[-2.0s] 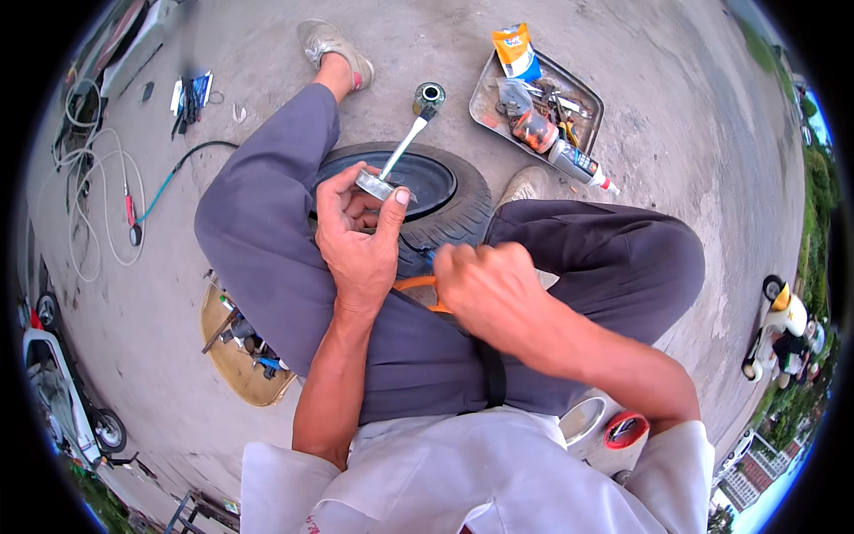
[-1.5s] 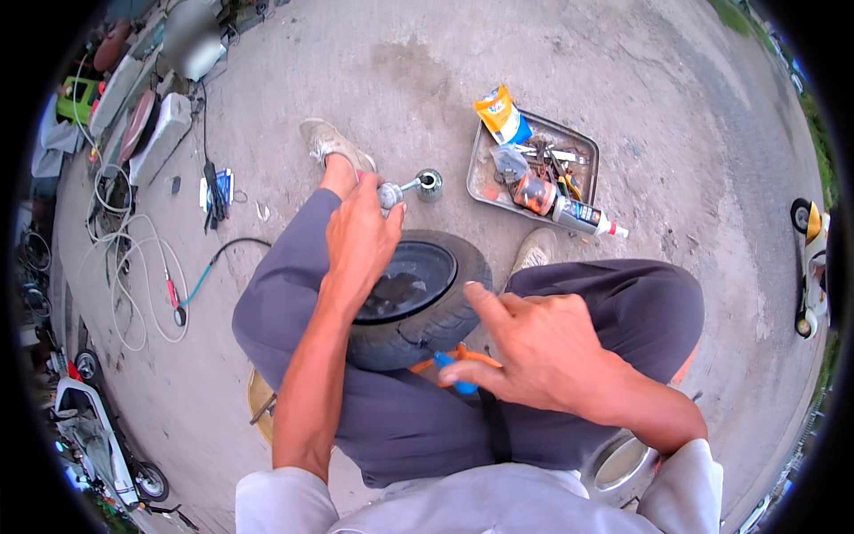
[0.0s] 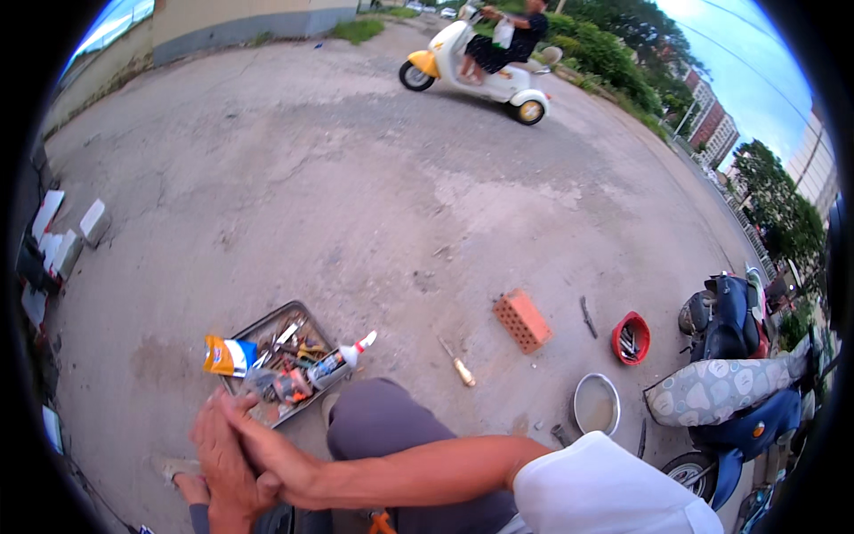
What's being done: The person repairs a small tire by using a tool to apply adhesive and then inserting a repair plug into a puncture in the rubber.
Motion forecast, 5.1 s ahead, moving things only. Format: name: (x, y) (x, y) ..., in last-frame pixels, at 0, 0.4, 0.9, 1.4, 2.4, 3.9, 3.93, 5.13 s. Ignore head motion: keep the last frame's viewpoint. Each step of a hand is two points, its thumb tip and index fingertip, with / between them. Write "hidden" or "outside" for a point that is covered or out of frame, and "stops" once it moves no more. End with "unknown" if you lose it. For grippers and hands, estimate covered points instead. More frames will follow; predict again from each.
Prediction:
white spray bottle with red nozzle: (335, 363) (335, 363) (335, 363) (335, 363) (335, 363) (402, 329) (401, 331) (376, 336)
round clear jar with orange contents: (292, 386) (292, 386) (292, 386) (292, 386) (292, 386) (292, 386) (292, 386) (269, 401)
left hand: (273, 475)/(215, 396) (174, 468)/(151, 438) (171, 505)/(157, 488) (162, 528)/(151, 494) (169, 530)/(168, 529) (188, 517)/(186, 515) (188, 515)/(187, 514) (193, 522)/(188, 520)
right hand: (229, 401)/(199, 413) (199, 450)/(183, 450) unknown

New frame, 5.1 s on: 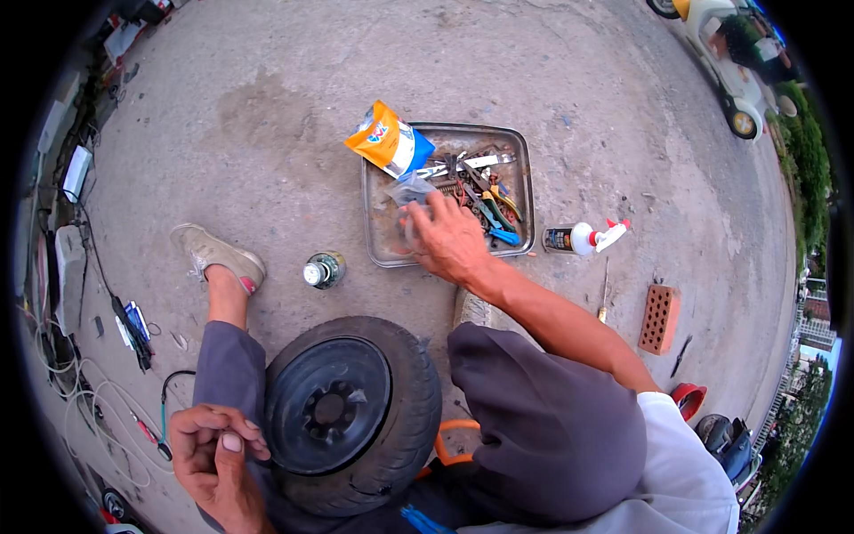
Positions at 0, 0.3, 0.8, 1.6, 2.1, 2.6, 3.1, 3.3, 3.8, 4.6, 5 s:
clear plastic bag of tire plugs: (410, 192) (410, 192) (415, 196) (454, 221) (323, 423) (255, 373) (255, 379) (275, 405) (254, 419) (260, 405) (265, 421)
left hand: (225, 428)/(214, 413) (229, 434)/(216, 415) (237, 426)/(221, 406) (313, 415)/(315, 414) (284, 461)/(272, 466) (241, 372)/(233, 346) (234, 386)/(213, 366) (219, 407)/(207, 372) (202, 466)/(183, 387) (201, 435)/(167, 388) (184, 433)/(155, 386)
right hand: (418, 250)/(411, 207) (425, 224)/(429, 188) (433, 210)/(433, 189) (485, 218)/(485, 197) (498, 469)/(567, 408) (300, 442)/(328, 415) (300, 437)/(335, 403) (310, 454)/(346, 408) (268, 438)/(274, 389) (333, 474)/(290, 410) (333, 479)/(296, 433)

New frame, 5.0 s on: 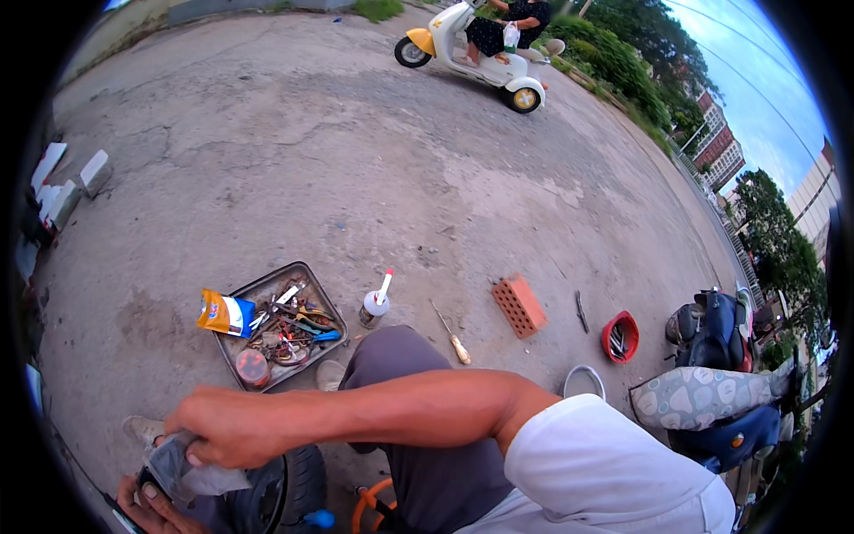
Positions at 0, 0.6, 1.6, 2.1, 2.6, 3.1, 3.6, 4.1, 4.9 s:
clear plastic bag of tire plugs: (187, 470) (164, 418) (162, 415) (163, 454) (175, 452) (184, 414) (193, 423) (196, 433) (206, 446)
left hand: (148, 481)/(133, 474) (188, 474)/(138, 445) (226, 458)/(216, 449) (137, 484)/(117, 459) (144, 476)/(123, 458) (166, 440)/(143, 425) (194, 461)/(176, 458) (192, 462)/(173, 458) (166, 454)/(160, 441)
right hand: (203, 464)/(186, 449) (160, 420)/(148, 397) (161, 405)/(158, 394) (168, 448)/(158, 432) (178, 448)/(170, 434) (193, 407)/(180, 388) (206, 416)/(180, 395) (212, 427)/(191, 410) (204, 437)/(197, 430)

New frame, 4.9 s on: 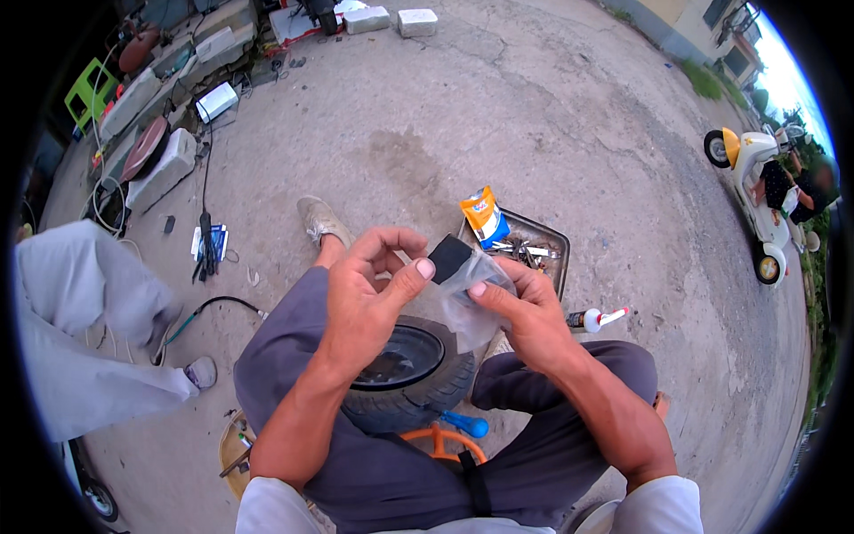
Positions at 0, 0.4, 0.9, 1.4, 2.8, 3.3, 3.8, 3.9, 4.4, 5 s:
clear plastic bag of tire plugs: (468, 292) (468, 282) (445, 279) (459, 274) (458, 283) (455, 287) (444, 274) stops
left hand: (431, 263)/(424, 248) (425, 286)/(417, 275) (398, 286)/(400, 281) (426, 284)/(424, 283) (431, 306)/(426, 299) (434, 316)/(428, 313) (423, 292)/(421, 276) (425, 289)/(425, 278) (424, 287)/(421, 286) (419, 277)/(423, 277)
right hand: (474, 286)/(460, 274) (472, 302)/(475, 272) (458, 293)/(458, 266) (451, 296)/(450, 285) (457, 303)/(458, 301) (457, 304)/(465, 297) (444, 292)/(455, 285) (445, 294)/(456, 287) (446, 287)/(458, 280) (439, 284)/(450, 269)

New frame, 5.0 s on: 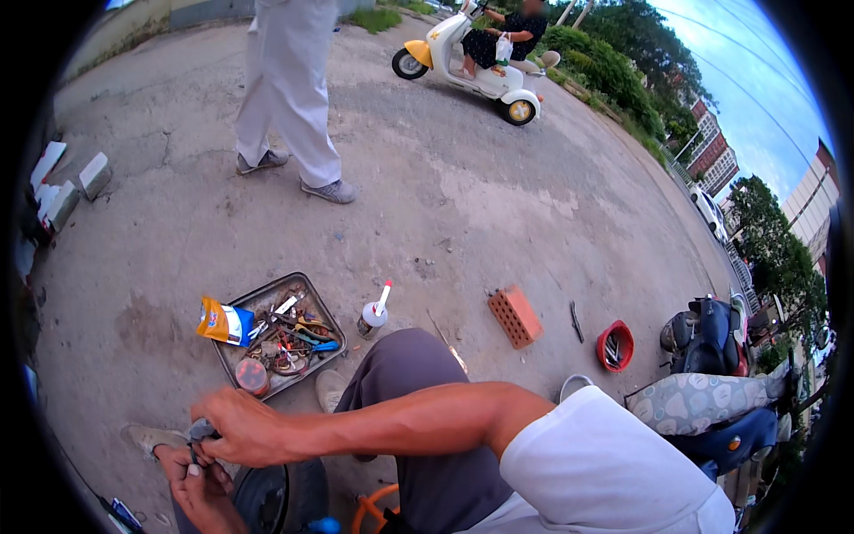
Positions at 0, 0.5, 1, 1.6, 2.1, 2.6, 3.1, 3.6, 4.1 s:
clear plastic bag of tire plugs: (201, 433) (202, 432) (210, 374) (216, 453) (242, 473) (215, 469) (246, 478) (229, 411) (222, 341)
black tire plug strip: hidden hidden (204, 493) (200, 496) (222, 504) (199, 515) (209, 499) (198, 494) (188, 490)
left hand: (192, 458)/(195, 454) (201, 461)/(209, 471) (222, 464)/(192, 457) (206, 457)/(188, 446) (224, 467)/(207, 453) (191, 470)/(180, 466) (219, 476)/(217, 474) (253, 483)/(238, 460) (202, 481)/(170, 455)
right hand: (209, 446)/(207, 424) (206, 438)/(199, 415) (202, 390)/(201, 380) (204, 458)/(186, 432) (224, 485)/(188, 439) (221, 451)/(207, 436) (216, 452)/(221, 443) (232, 458)/(227, 447) (218, 299)/(223, 298)

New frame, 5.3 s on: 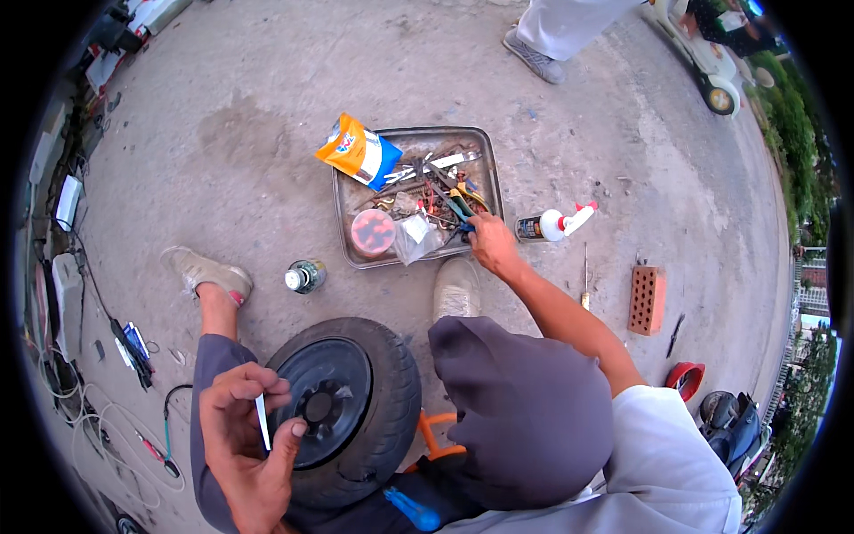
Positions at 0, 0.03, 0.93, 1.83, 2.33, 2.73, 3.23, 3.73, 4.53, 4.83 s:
black tire plug strip: (263, 422) (265, 420) (278, 397) (341, 318) (332, 375) (325, 380) (325, 368) (303, 394) (350, 406) (354, 411)
blue-handled plug insertion needle: (466, 227) (467, 228) (493, 166) (563, 221) (444, 324) (420, 333) (428, 327) (420, 324) (419, 342) (416, 345)
left hand: (298, 423)/(250, 386) (300, 423)/(251, 385) (287, 390)/(279, 372) (353, 366)/(322, 334) (331, 415)/(327, 372) (335, 410)/(330, 379) (336, 391)/(319, 364) (326, 393)/(309, 383) (314, 401)/(311, 418) (314, 405)/(314, 431)
right hand: (467, 235)/(466, 224) (469, 234)/(468, 222) (481, 173)/(495, 169) (442, 235)/(406, 212) (341, 368)/(331, 314) (333, 377)/(335, 344) (351, 381)/(350, 354) (359, 376)/(363, 371) (369, 400)/(373, 395) (370, 405)/(375, 395)

